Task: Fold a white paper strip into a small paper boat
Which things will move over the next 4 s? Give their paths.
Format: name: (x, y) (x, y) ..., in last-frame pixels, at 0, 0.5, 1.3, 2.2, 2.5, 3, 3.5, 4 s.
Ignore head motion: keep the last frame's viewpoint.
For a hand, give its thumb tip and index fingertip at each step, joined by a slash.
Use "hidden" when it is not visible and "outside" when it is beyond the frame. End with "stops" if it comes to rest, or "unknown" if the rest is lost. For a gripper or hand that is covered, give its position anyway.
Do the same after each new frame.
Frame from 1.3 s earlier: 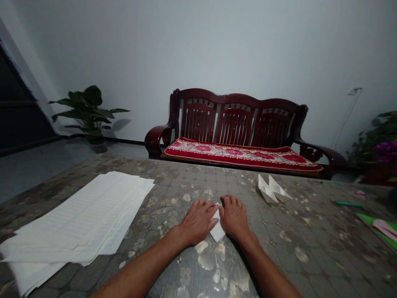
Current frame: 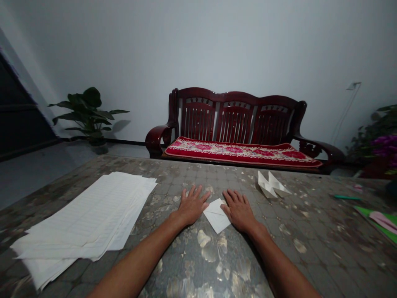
white folded paper: (217, 215) (218, 216) (216, 217) (219, 219) (216, 220) (216, 192) (219, 200) (216, 210)
left hand: (207, 204)/(210, 193) (215, 208)/(216, 195) (213, 207)/(215, 195) (220, 218)/(232, 209) (216, 222)/(222, 208) (214, 187)/(208, 188) (210, 197)/(210, 192) (210, 217)/(212, 216)
right hand: (223, 205)/(223, 193) (224, 205)/(223, 194) (220, 210)/(221, 196) (235, 210)/(231, 200) (236, 212)/(230, 202) (226, 213)/(223, 196) (230, 205)/(228, 206) (227, 215)/(222, 216)

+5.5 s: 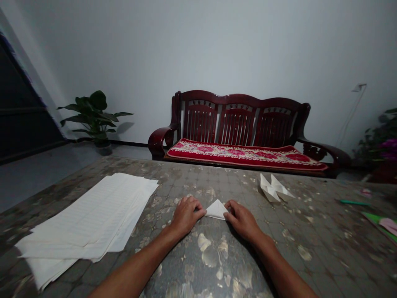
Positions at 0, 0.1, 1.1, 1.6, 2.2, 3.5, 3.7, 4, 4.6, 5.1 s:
left hand: (203, 211)/(201, 213) (204, 211)/(202, 213) (205, 209)/(203, 212) (206, 212)/(201, 215) (208, 210)/(202, 212) (203, 209)/(197, 212) (203, 209)/(199, 209) (210, 211)/(212, 216) (217, 227)/(217, 208) (214, 227)/(217, 208)
right hand: (226, 214)/(226, 212) (226, 210)/(227, 214) (226, 208)/(227, 213) (225, 211)/(226, 214) (225, 210)/(226, 213) (220, 208)/(220, 210) (220, 208)/(220, 210) (220, 207)/(220, 209) (221, 204)/(222, 202) (214, 227)/(215, 206)

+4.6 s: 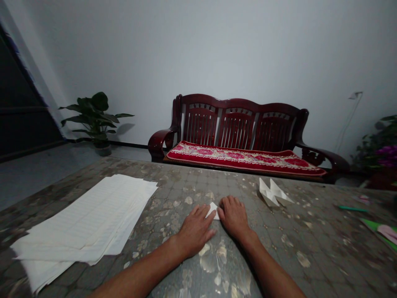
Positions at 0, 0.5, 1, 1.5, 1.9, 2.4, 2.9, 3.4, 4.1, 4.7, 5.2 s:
left hand: (216, 232)/(217, 213) (213, 231)/(216, 213) (207, 234)/(211, 214) (198, 233)/(202, 213) (212, 237)/(218, 219) (206, 233)/(214, 219) (201, 235)/(208, 217) (197, 229)/(202, 209) (211, 212)/(210, 214) (218, 210)/(215, 209) (220, 212)/(217, 199)
right hand: (220, 208)/(221, 206) (213, 231)/(215, 210) (220, 236)/(220, 214) (224, 236)/(223, 214) (224, 235)/(222, 215) (214, 240)/(214, 215) (221, 240)/(218, 217) (235, 224)/(232, 212) (225, 227)/(224, 204) (221, 215)/(226, 196) (221, 214)/(217, 202)

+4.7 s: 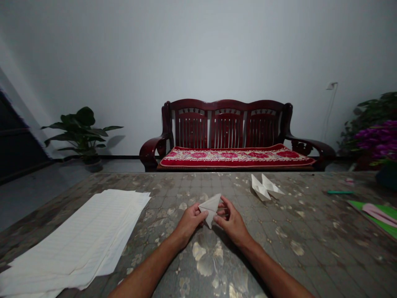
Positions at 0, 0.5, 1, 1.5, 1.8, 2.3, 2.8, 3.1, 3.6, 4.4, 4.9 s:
white folded paper: (211, 209) (211, 212) (212, 214) (212, 212) (212, 210) (212, 208) (213, 208) (212, 209) (213, 208) (215, 217) (212, 222)
left hand: (210, 212)/(209, 211) (213, 213)/(211, 201) (208, 211)/(210, 202) (212, 218)/(214, 202) (212, 214)/(214, 203) (211, 213)/(215, 206) (212, 210)/(216, 206) (211, 213)/(216, 206) (210, 214)/(216, 208) (208, 211)/(216, 204) (202, 221)/(211, 218)
right hand: (215, 217)/(219, 197) (214, 215)/(210, 203) (215, 212)/(209, 205) (216, 217)/(208, 207) (216, 218)/(208, 204) (214, 217)/(209, 202) (214, 216)/(208, 203) (214, 217)/(207, 205) (215, 217)/(209, 203) (222, 214)/(215, 202) (224, 222)/(215, 217)

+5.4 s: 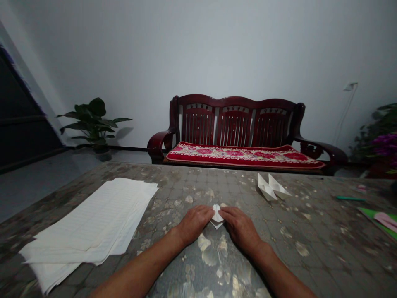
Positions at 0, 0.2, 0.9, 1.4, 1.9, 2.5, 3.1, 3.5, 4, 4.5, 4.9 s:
left hand: (211, 218)/(217, 218) (213, 219)/(221, 218) (212, 223)/(218, 220) (212, 243)/(218, 224) (211, 249)/(221, 232) (210, 246)/(220, 233) (208, 239)/(219, 233) (209, 238)/(220, 234) (206, 227)/(215, 221) (209, 218)/(211, 215) (210, 219)/(211, 216)
right hand: (225, 219)/(216, 214) (227, 221)/(214, 213) (220, 226)/(212, 216) (222, 222)/(218, 225) (219, 216)/(218, 213) (214, 209)/(218, 194) (213, 197)/(216, 189) (207, 198)/(210, 187) (225, 225)/(218, 216) (225, 226)/(220, 219) (222, 222)/(220, 219)

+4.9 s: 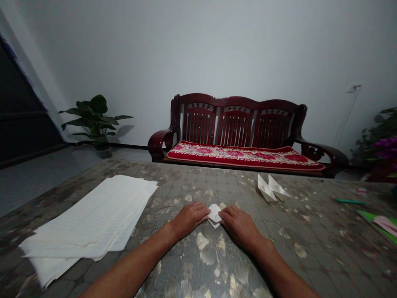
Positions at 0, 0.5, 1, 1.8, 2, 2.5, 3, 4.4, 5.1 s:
left hand: (209, 218)/(210, 216) (208, 217)/(212, 217) (206, 210)/(204, 213) (200, 211)/(204, 209) (204, 208)/(204, 211) (205, 208)/(204, 211) (205, 208)/(203, 211) (204, 211)/(209, 203) (205, 215)/(218, 208)
right hand: (221, 221)/(219, 219) (222, 220)/(219, 219) (223, 212)/(224, 217) (224, 211)/(226, 216) (223, 211)/(226, 217) (225, 209)/(225, 215) (225, 208)/(225, 213) (226, 212)/(220, 202) (216, 226)/(216, 207)

